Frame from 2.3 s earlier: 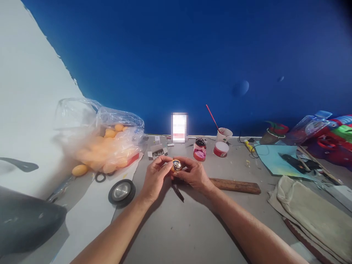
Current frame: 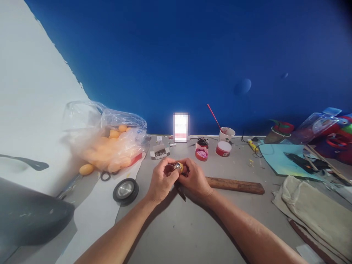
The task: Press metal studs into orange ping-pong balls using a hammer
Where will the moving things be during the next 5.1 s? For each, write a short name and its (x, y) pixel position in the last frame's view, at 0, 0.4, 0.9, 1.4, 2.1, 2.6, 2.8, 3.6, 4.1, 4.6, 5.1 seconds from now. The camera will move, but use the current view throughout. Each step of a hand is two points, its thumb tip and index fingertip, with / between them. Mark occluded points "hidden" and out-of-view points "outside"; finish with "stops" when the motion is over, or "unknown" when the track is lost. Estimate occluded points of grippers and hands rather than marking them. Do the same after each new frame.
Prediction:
orange ping-pong ball with metal studs: (179, 168) (179, 167) (179, 167) (179, 164) (179, 161) (175, 166) (168, 163) (167, 160) (170, 163) stops
claw hammer with wooden handle: (216, 183) (216, 183) (216, 183) (216, 183) (216, 183) (216, 183) (215, 183) (218, 180) (218, 177) stops
left hand: (181, 169)/(178, 167) (177, 164)/(177, 164) (179, 166)/(178, 166) (181, 167)/(179, 160) (178, 164)/(177, 160) (174, 160)/(174, 161) (166, 156)/(171, 158) (172, 166)/(169, 157) (176, 168)/(173, 160) stops
right hand: (179, 174)/(177, 168) (176, 175)/(176, 166) (178, 174)/(176, 167) (181, 171)/(176, 162) (179, 170)/(175, 160) (180, 173)/(174, 164) (185, 176)/(176, 173) (186, 170)/(178, 167) (186, 166)/(182, 163) stops

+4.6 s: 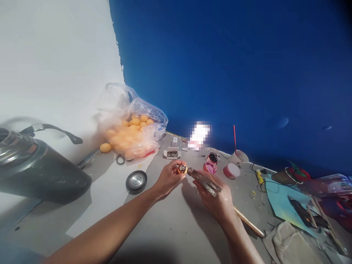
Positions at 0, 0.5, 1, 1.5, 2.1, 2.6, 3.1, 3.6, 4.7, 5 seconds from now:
orange ping-pong ball with metal studs: (182, 169) (182, 171) (182, 171) (182, 171) (183, 175) (179, 167) (183, 168) (183, 167) (195, 184) (196, 188)
folded beige cloth: (293, 246) (293, 246) (293, 246) (293, 246) (293, 246) (293, 246) (293, 246) (293, 246) outside outside
left hand: (186, 178)/(186, 167) (187, 178)/(186, 168) (184, 178)/(188, 169) (185, 177)/(186, 166) (181, 181)/(189, 174) (179, 174)/(183, 165) (184, 172)/(184, 164) (184, 173)/(183, 164) (193, 188)/(197, 182) (193, 191)/(199, 187)
right hand: (198, 180)/(195, 175) (198, 179)/(195, 174) (198, 180)/(195, 174) (198, 180)/(195, 174) (197, 181)/(194, 176) (199, 183)/(194, 171) (194, 186)/(191, 172) (195, 188)/(190, 173) unknown

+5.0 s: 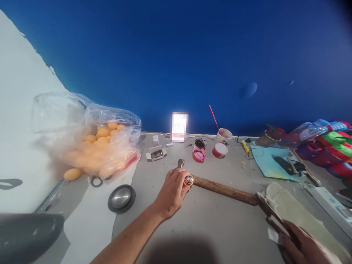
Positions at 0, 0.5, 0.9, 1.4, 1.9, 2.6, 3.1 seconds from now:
orange ping-pong ball with metal studs: (189, 180) (186, 176) (187, 178) (186, 179) (187, 177) (178, 169) (175, 167)
folded beige cloth: (300, 220) (243, 211) (232, 248) stops
left hand: (186, 185)/(191, 179) (181, 181)/(186, 177) (183, 182)/(189, 178) (186, 183)/(189, 178) (184, 182)/(189, 176) (176, 174)/(180, 170) (174, 170)/(173, 166)
right hand: (271, 232)/(269, 223) (217, 212)/(221, 216) (201, 143)/(199, 152) (195, 163)/(188, 167) (199, 123)/(189, 131) (192, 180)/(192, 171) (176, 173)/(168, 165)

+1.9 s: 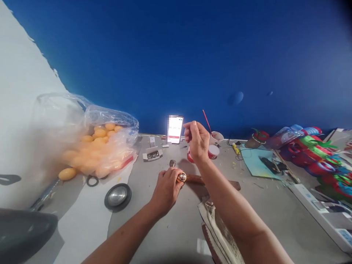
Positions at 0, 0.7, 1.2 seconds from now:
orange ping-pong ball with metal studs: (182, 177) (174, 170) (171, 168)
left hand: (179, 182)/(183, 176) (172, 174)/(175, 171) (169, 171)/(169, 166)
right hand: (193, 126)/(184, 134) (187, 181)/(187, 172) (171, 173)/(164, 165)

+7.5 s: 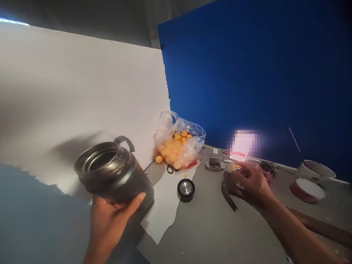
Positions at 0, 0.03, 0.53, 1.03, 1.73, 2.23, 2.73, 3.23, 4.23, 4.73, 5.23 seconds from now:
orange ping-pong ball with metal studs: (237, 169) (237, 169) (236, 166) (237, 169) (232, 172) (224, 167) (234, 175) (240, 180) stops
dark metal flask with strap: (114, 177) (119, 175) (140, 165) (165, 168) stops
left hand: (144, 191)/(130, 182) (144, 188)/(130, 178) (154, 175)/(143, 172) (209, 190)/(206, 176) (233, 177)/(231, 168) (226, 168)/(226, 165) (239, 178)/(233, 170) (238, 174)/(235, 171) (217, 167)/(220, 170) stops
right hand: (234, 171)/(233, 167) (234, 171)/(233, 167) (235, 169)/(233, 164) (236, 168)/(234, 165) (235, 164)/(234, 164) (251, 174)/(248, 178) (240, 184)/(238, 174) (236, 186)/(237, 175) (241, 187)/(239, 179) stops

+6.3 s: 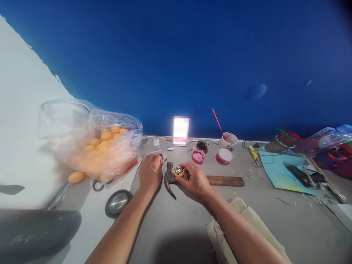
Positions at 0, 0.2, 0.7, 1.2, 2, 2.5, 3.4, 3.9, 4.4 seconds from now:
left hand: (159, 161)/(162, 165) (159, 161)/(161, 165) (160, 160)/(162, 166) (160, 161)/(163, 164) (165, 159)/(168, 158) (171, 164)/(172, 164) (173, 168)/(174, 169) (172, 167)/(172, 168) (178, 171)/(178, 172)

